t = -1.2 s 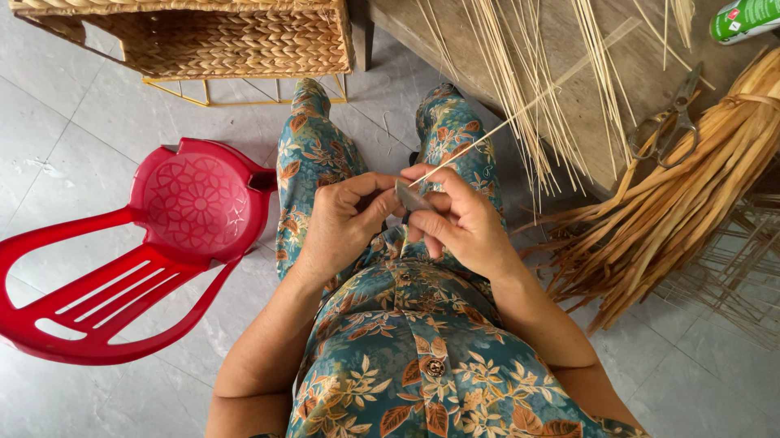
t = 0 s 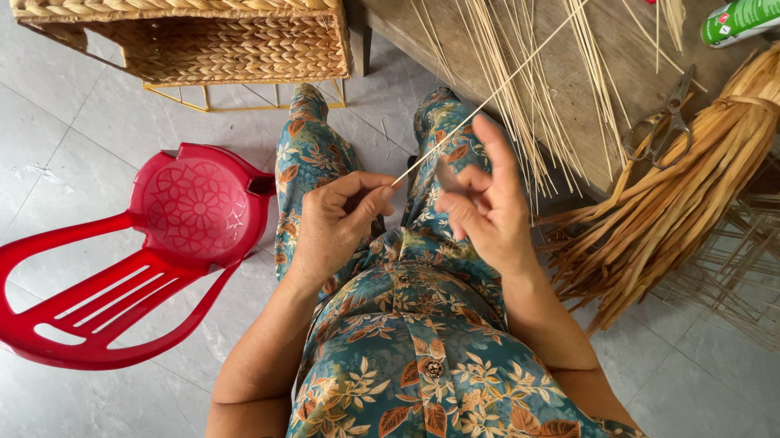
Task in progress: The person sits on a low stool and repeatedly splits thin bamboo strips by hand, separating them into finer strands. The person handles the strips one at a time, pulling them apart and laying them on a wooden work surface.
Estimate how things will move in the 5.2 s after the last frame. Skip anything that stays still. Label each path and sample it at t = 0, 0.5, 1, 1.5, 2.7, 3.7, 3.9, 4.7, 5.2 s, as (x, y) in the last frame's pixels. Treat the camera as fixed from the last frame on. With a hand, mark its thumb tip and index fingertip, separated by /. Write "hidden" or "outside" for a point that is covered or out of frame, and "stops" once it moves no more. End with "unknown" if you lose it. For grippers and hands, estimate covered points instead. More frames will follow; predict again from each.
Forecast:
thin bamboo strip: (490, 97) (495, 104) (481, 97) (481, 97) (500, 121) (445, 166) (473, 134) (452, 116) (492, 107)
black-handled knife: (453, 185) (451, 177) (446, 177) (447, 177) (493, 198) (597, 167) (571, 191) (599, 213) (456, 167)
left hand: (388, 190)/(393, 185) (385, 196)/(396, 192) (386, 193)/(397, 189) (387, 195)/(398, 191) (398, 202)/(407, 198) (370, 215)/(377, 211) (371, 210)/(378, 206) (363, 203)/(373, 202) (400, 199)/(407, 197)
right hand: (444, 199)/(483, 123) (440, 191)/(468, 133) (440, 191)/(450, 147) (438, 191)/(457, 140) (490, 214)/(496, 166) (630, 115)/(650, 88) (578, 153)/(628, 86) (611, 165)/(631, 110) (448, 184)/(451, 151)

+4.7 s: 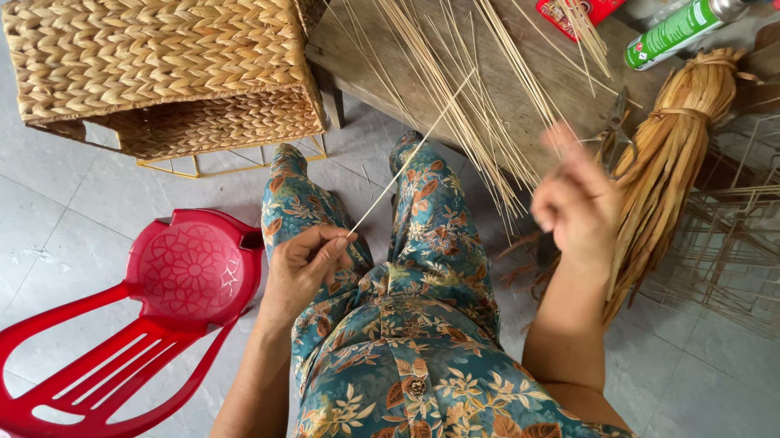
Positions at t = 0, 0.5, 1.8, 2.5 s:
thin bamboo strip: (412, 156) (444, 145) (316, 208) (408, 219)
black-handled knife: (551, 225) (421, 199) (527, 176) (447, 216)
left hand: (342, 240)/(352, 239) (374, 233)/(381, 231) (333, 234)/(336, 228) (383, 262)/(382, 245)
right hand: (553, 182)/(559, 135) (416, 215)/(414, 186) (532, 183)/(520, 169) (446, 221)/(432, 197)

